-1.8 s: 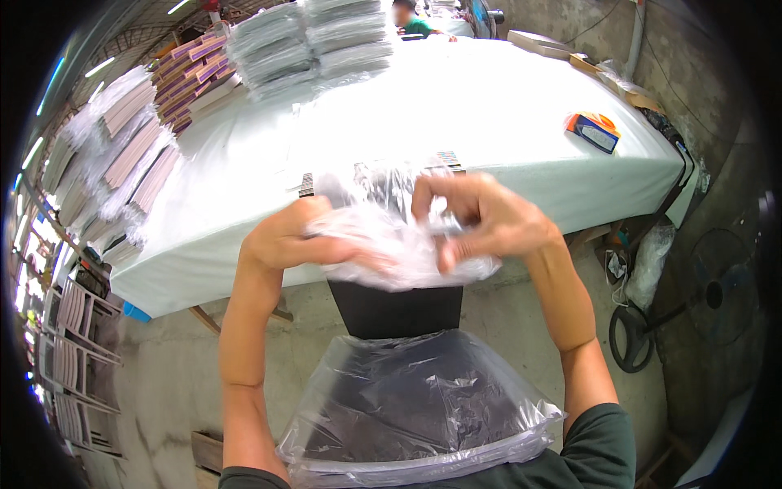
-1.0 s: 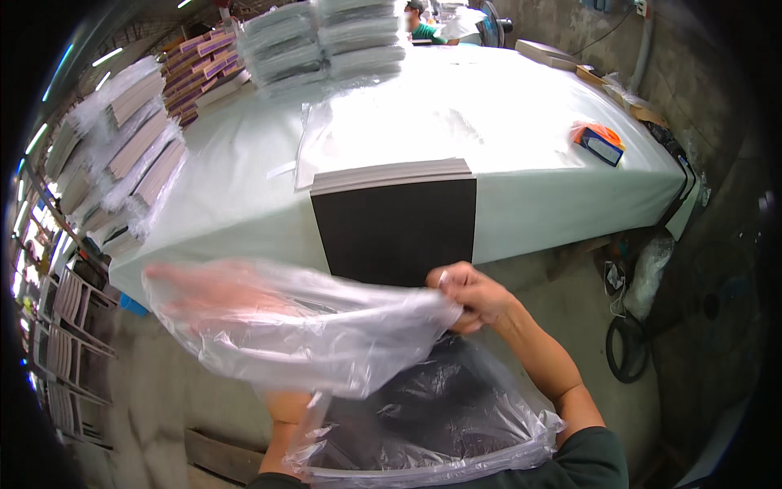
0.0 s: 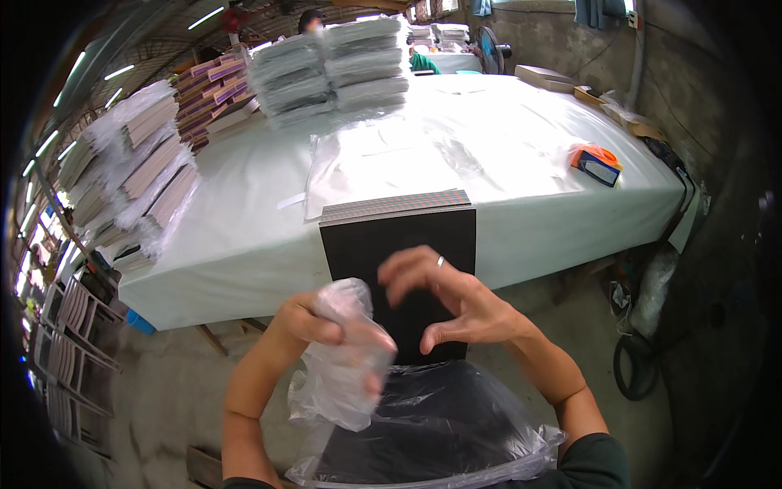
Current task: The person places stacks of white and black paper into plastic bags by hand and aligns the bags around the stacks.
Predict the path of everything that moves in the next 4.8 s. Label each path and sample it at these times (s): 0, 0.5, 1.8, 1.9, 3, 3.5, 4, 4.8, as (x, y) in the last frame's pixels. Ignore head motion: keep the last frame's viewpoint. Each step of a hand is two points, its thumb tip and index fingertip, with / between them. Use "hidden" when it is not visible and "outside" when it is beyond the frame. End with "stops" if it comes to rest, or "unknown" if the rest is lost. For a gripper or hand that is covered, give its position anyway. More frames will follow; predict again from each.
clear plastic bag: (342, 357) (361, 385) (405, 285) (403, 281) (406, 413) (416, 427) stops
clear plastic bag: hidden hidden hidden hidden hidden (384, 169) (401, 162) (391, 163)
stack of black and white paper: (401, 284) (401, 284) (401, 284) (401, 284) (406, 415) (417, 431) stops
left hand: (329, 329)/(362, 342) (244, 336)/(280, 356) (322, 276)/(313, 248) (322, 271)/(312, 243) (355, 379)/(358, 371) (277, 232)/(272, 210) (395, 166)/(386, 158) (388, 132)/(405, 138)
right hand: (415, 363)/(399, 323) (464, 418)/(448, 420) (470, 240)/(479, 206) (470, 238)/(479, 203) (469, 360)/(468, 362) (494, 188)/(502, 185) (431, 151)/(434, 154) (393, 166)/(397, 146)

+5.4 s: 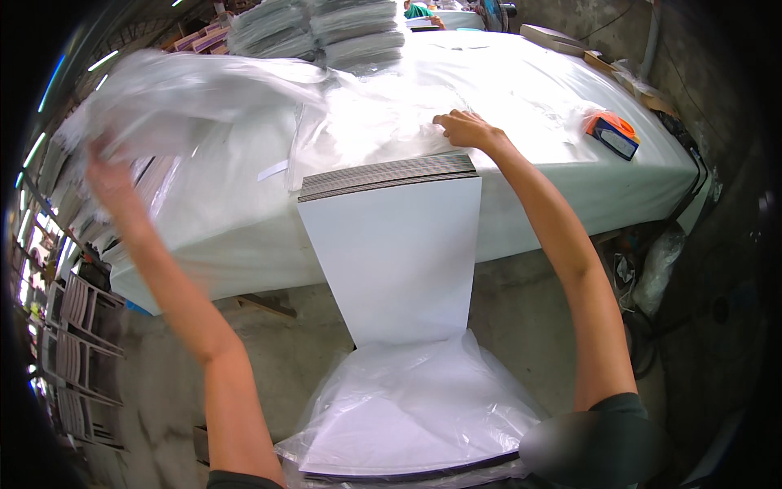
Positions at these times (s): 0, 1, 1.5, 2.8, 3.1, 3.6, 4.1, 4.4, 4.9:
clear plastic bag: (208, 98) (386, 322) (374, 324) (367, 350) (321, 356) (326, 382) (402, 285) (381, 313) (401, 294)
stack of black and white paper: (397, 263) (397, 263) (397, 263) (397, 263) (397, 263) (397, 263) (397, 263) (387, 306) (401, 296)
left hand: (118, 140)/(103, 134) (381, 208)/(419, 206) (374, 231)/(413, 232) (336, 329)/(358, 295) (215, 326)/(239, 292) (189, 342)/(197, 333) (303, 260)/(289, 230) (274, 246)/(270, 217) (341, 330)/(348, 324)
right hand: (447, 130)/(430, 116) (408, 258)/(406, 244) (407, 264)/(397, 259) (430, 320)/(424, 305) (499, 225)/(460, 234) (488, 411)/(468, 389) (493, 217)/(482, 169) (509, 219)/(504, 204) (477, 298)/(474, 288)

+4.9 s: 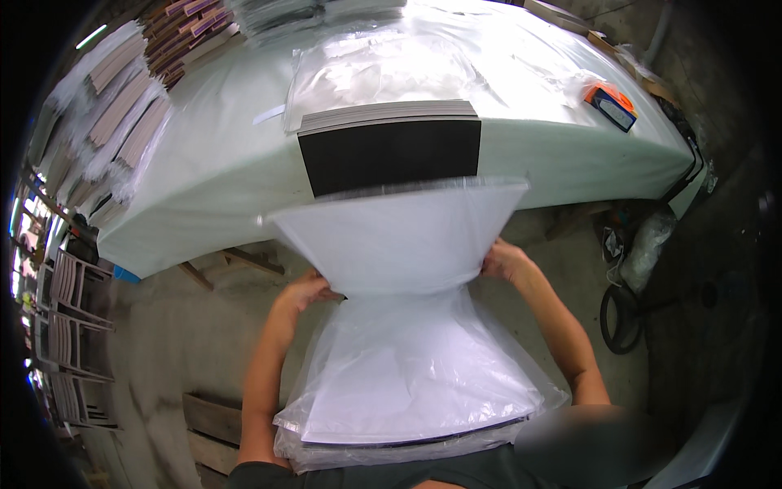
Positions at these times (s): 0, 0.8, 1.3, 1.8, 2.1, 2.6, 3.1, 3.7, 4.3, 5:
clear plastic bag: (397, 238) (416, 369) stops
clear plastic bag: (381, 71) (381, 71) (407, 54) (420, 185) (433, 197) (413, 197) (429, 185) (401, 237) (433, 242) (328, 283)
stack of black and white paper: (397, 241) (416, 369) stops
left hand: (333, 277)/(339, 272) (336, 67)/(336, 39) (434, 25)/(445, 25) (256, 117)/(317, 95) (372, 187)/(399, 171) (289, 173)/(388, 151) (371, 183)/(386, 160) (406, 205)/(425, 177) (416, 253)/(423, 237) (166, 235)/(197, 149)
right hand: (473, 249)/(469, 240) (456, 53)/(477, 35) outside (478, 164)/(469, 175) (491, 149)/(475, 146) (492, 155)/(484, 157) (492, 160)/(495, 172) (424, 226)/(423, 215) (449, 163)/(447, 163) (468, 305)/(457, 299)

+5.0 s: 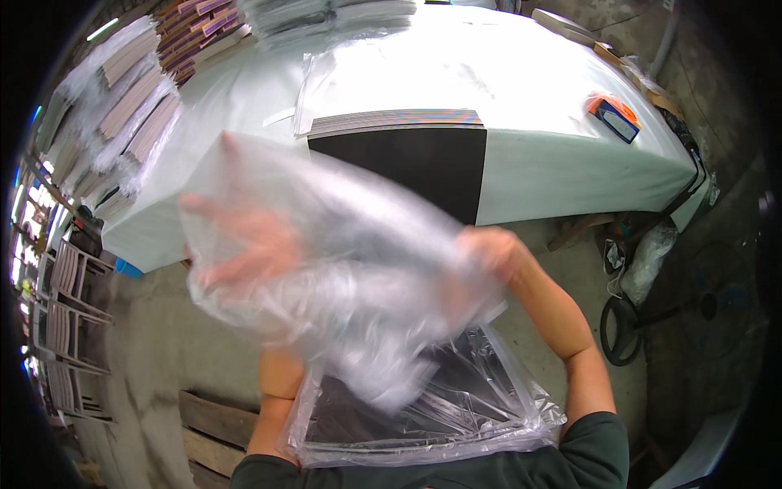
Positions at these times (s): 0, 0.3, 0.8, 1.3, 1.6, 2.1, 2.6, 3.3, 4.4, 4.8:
clear plastic bag: (342, 269) (422, 225) (411, 206) (414, 232) (413, 248) (417, 352) stops
clear plastic bag: hidden hidden hidden hidden hidden (395, 82) (395, 82) (396, 82) (215, 57) (389, 163)
stack of black and white paper: (403, 183) (403, 183) (409, 228) (409, 249) (413, 251) (416, 355) stops
left hand: (190, 216)/(228, 139) (350, 237)/(361, 221) (295, 182)/(281, 149) (333, 253)/(330, 229) (341, 295)/(344, 296) (311, 292)/(305, 286) (389, 87)/(386, 61) (419, 70)/(420, 58) (144, 39)/(129, 18) (419, 140)/(412, 64)
right hand: (470, 305)/(460, 300) (531, 196)/(510, 197) (502, 184)/(507, 147) (489, 216)/(480, 206) (467, 272)/(463, 272) (495, 248)/(499, 247) (457, 88)/(427, 79) (420, 85)/(417, 52) (461, 93)/(458, 85) (484, 161)/(426, 87)

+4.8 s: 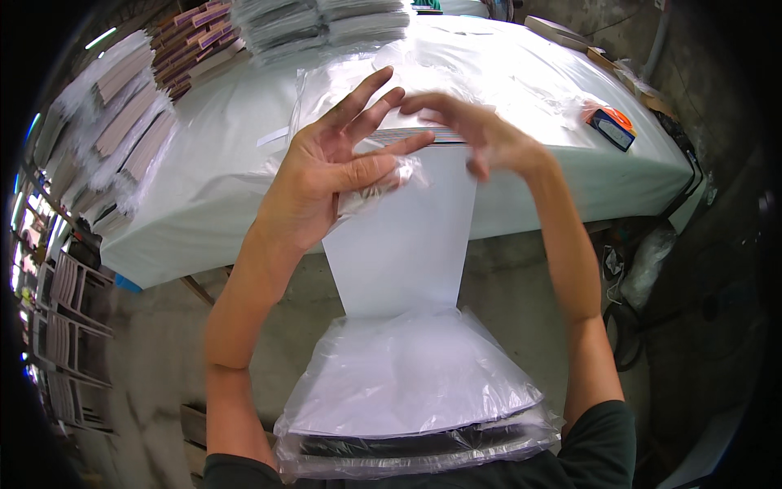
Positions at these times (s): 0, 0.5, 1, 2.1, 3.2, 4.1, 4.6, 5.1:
clear plastic bag: (373, 189) (387, 241) (421, 252) (429, 257) (362, 302) (396, 243) (385, 269) (397, 247)
stack of black and white paper: (397, 235) (397, 235) (397, 235) (397, 235) (397, 235) (397, 235) (389, 264) (397, 272)
left hand: (401, 170)/(391, 83) (342, 171)/(373, 170) (371, 236)/(388, 200) (405, 243)/(418, 231) (316, 283)/(362, 268) (307, 231)/(309, 232) (269, 219)/(281, 218) (307, 275)/(314, 258)
right hand: (472, 186)/(409, 106) (461, 183)/(457, 219) (476, 188)/(457, 194) (465, 202)/(474, 197) (432, 299)/(423, 288) (480, 194)/(479, 155) (500, 217)/(488, 212) (485, 246)/(475, 230)

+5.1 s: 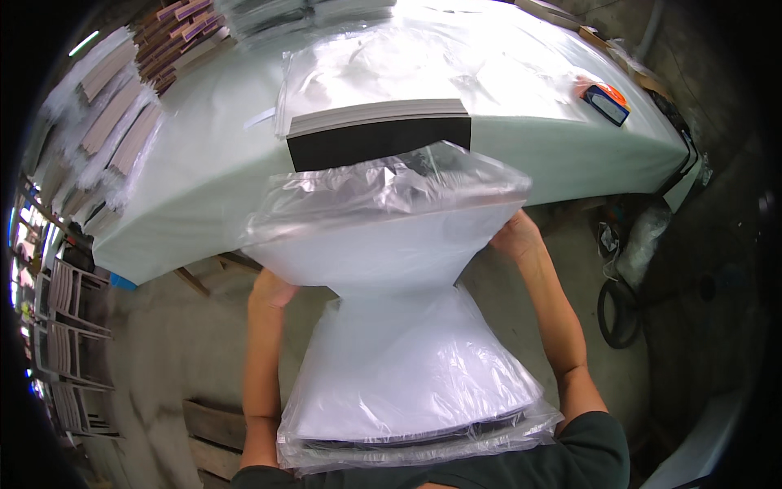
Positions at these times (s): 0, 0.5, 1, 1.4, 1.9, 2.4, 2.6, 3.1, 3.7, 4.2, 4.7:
clear plastic bag: (391, 220) (410, 331) (401, 362) stops
clear plastic bag: hidden hidden (388, 66) (420, 44) (423, 189) (430, 235) (435, 233) (394, 226) (411, 216) (400, 258) (386, 219)
stack of black and white paper: (391, 247) (410, 331) (401, 362) stops
left hand: (300, 256)/(307, 238) (334, 298)/(335, 298) (256, 170)/(237, 134) (424, 59)/(403, 30) (388, 212)/(403, 160) (404, 232)/(419, 200) (409, 236)/(426, 202) (391, 220)/(425, 218) (335, 214)/(323, 185) (371, 258)/(405, 288) (195, 213)/(203, 199)
right hand: (481, 219)/(469, 203) (460, 281)/(458, 278) (504, 86)/(501, 64) (430, 35)/(445, 27) (486, 102)/(474, 103) (449, 152)/(447, 164) (443, 170)/(447, 152) (433, 246)/(423, 226) (493, 164)/(496, 159) (441, 153)/(449, 140) (420, 168)/(413, 161)

